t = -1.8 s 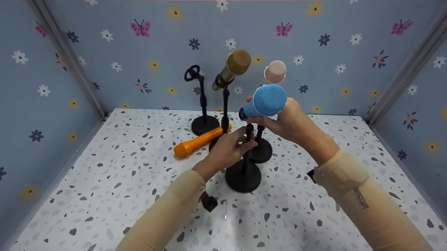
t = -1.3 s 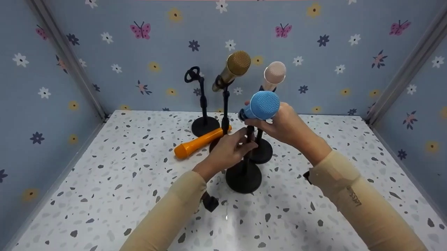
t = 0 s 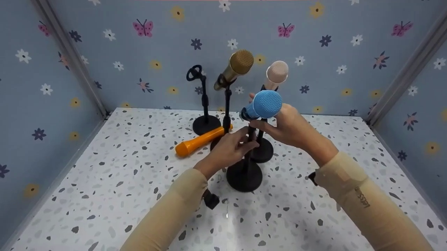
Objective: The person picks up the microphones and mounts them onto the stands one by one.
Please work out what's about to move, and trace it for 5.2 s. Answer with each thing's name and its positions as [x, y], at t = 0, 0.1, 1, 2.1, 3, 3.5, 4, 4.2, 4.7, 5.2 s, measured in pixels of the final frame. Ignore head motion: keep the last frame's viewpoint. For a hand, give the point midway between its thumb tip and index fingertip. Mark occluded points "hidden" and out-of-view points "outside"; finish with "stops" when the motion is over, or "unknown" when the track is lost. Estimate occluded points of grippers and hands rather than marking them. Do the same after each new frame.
right hand: [246, 108] [250, 109] [252, 167] [250, 173] [247, 170] stops

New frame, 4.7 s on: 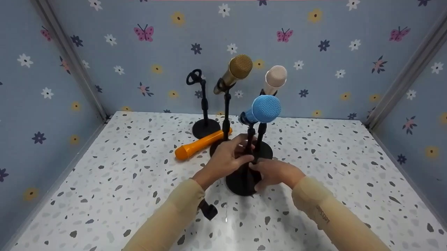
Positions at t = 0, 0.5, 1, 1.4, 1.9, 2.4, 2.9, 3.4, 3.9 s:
blue microphone: [262, 111] [262, 111] [262, 111] [260, 117] [263, 108] [265, 98] [266, 96] stops
left hand: [250, 145] [249, 144] [251, 141] [249, 143] [250, 137] [252, 131] stops
right hand: [248, 174] [247, 173] [247, 173] [248, 173] [248, 172] [248, 173] [248, 173] [244, 162] [243, 149]

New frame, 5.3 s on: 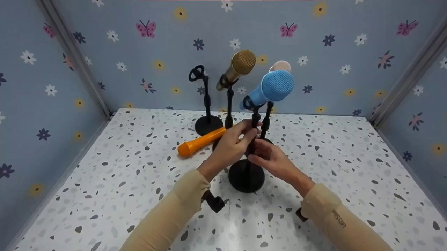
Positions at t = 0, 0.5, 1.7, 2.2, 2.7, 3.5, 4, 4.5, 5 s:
left hand: [254, 124] [254, 124] [254, 128] [253, 129] [253, 131] [252, 132] [253, 131] [253, 131] [238, 156]
right hand: [242, 146] [242, 149] [248, 154] [243, 149] [243, 146] [243, 148] [243, 149] [243, 158] [248, 169]

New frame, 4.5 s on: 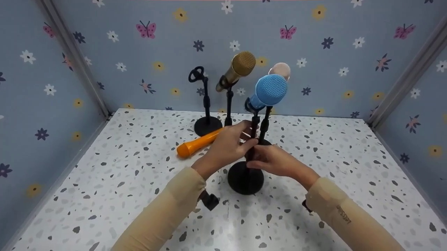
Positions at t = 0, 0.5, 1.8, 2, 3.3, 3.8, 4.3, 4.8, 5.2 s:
blue microphone: [267, 93] [267, 93] [267, 93] [270, 94] [329, 86] [336, 77] [336, 72] stops
black microphone stand with round base: [248, 160] [250, 158] [250, 155] [254, 156] [299, 145] [304, 136] [304, 132] stops
left hand: [252, 132] [237, 157] [235, 180] [238, 181] [276, 170] [282, 157] [283, 153] stops
right hand: [242, 159] [247, 170] [249, 180] [252, 181] [289, 176] [293, 164] [293, 158] stops

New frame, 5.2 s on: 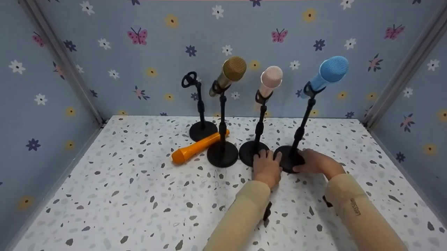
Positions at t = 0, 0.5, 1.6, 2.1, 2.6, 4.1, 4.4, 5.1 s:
orange microphone: [198, 147] [198, 147] [198, 147] [198, 147] [198, 147] [199, 155] stops
left hand: [276, 156] [267, 159] [204, 172] [190, 179] [186, 183] [182, 187] [181, 186] [185, 175]
right hand: [289, 157] [292, 161] [234, 156] [205, 156] [193, 154] [188, 159] [189, 162] [190, 158]

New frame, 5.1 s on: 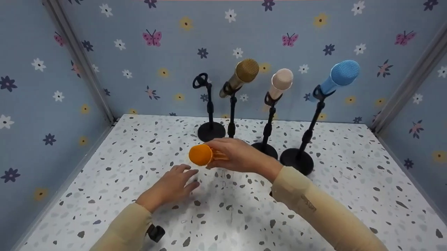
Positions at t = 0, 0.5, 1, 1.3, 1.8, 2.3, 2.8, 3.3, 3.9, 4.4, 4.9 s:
orange microphone: [207, 155] [236, 162] [256, 167] [258, 173] [264, 178] [268, 180] [269, 180] [271, 181] [269, 181] [270, 181] [264, 180]
black microphone stand with empty clip: [210, 107] [210, 107] [210, 107] [210, 107] [210, 107] [210, 108] [210, 108] [210, 108] [209, 113] [197, 126] [198, 146]
left hand: [194, 173] [199, 160] [202, 143] [201, 135] [204, 125] [207, 121] [208, 119] [209, 117] [209, 123] [198, 139] [201, 163]
right hand: [200, 156] [231, 163] [250, 170] [256, 176] [263, 178] [265, 177] [266, 178] [268, 180] [267, 180] [267, 180] [261, 179]

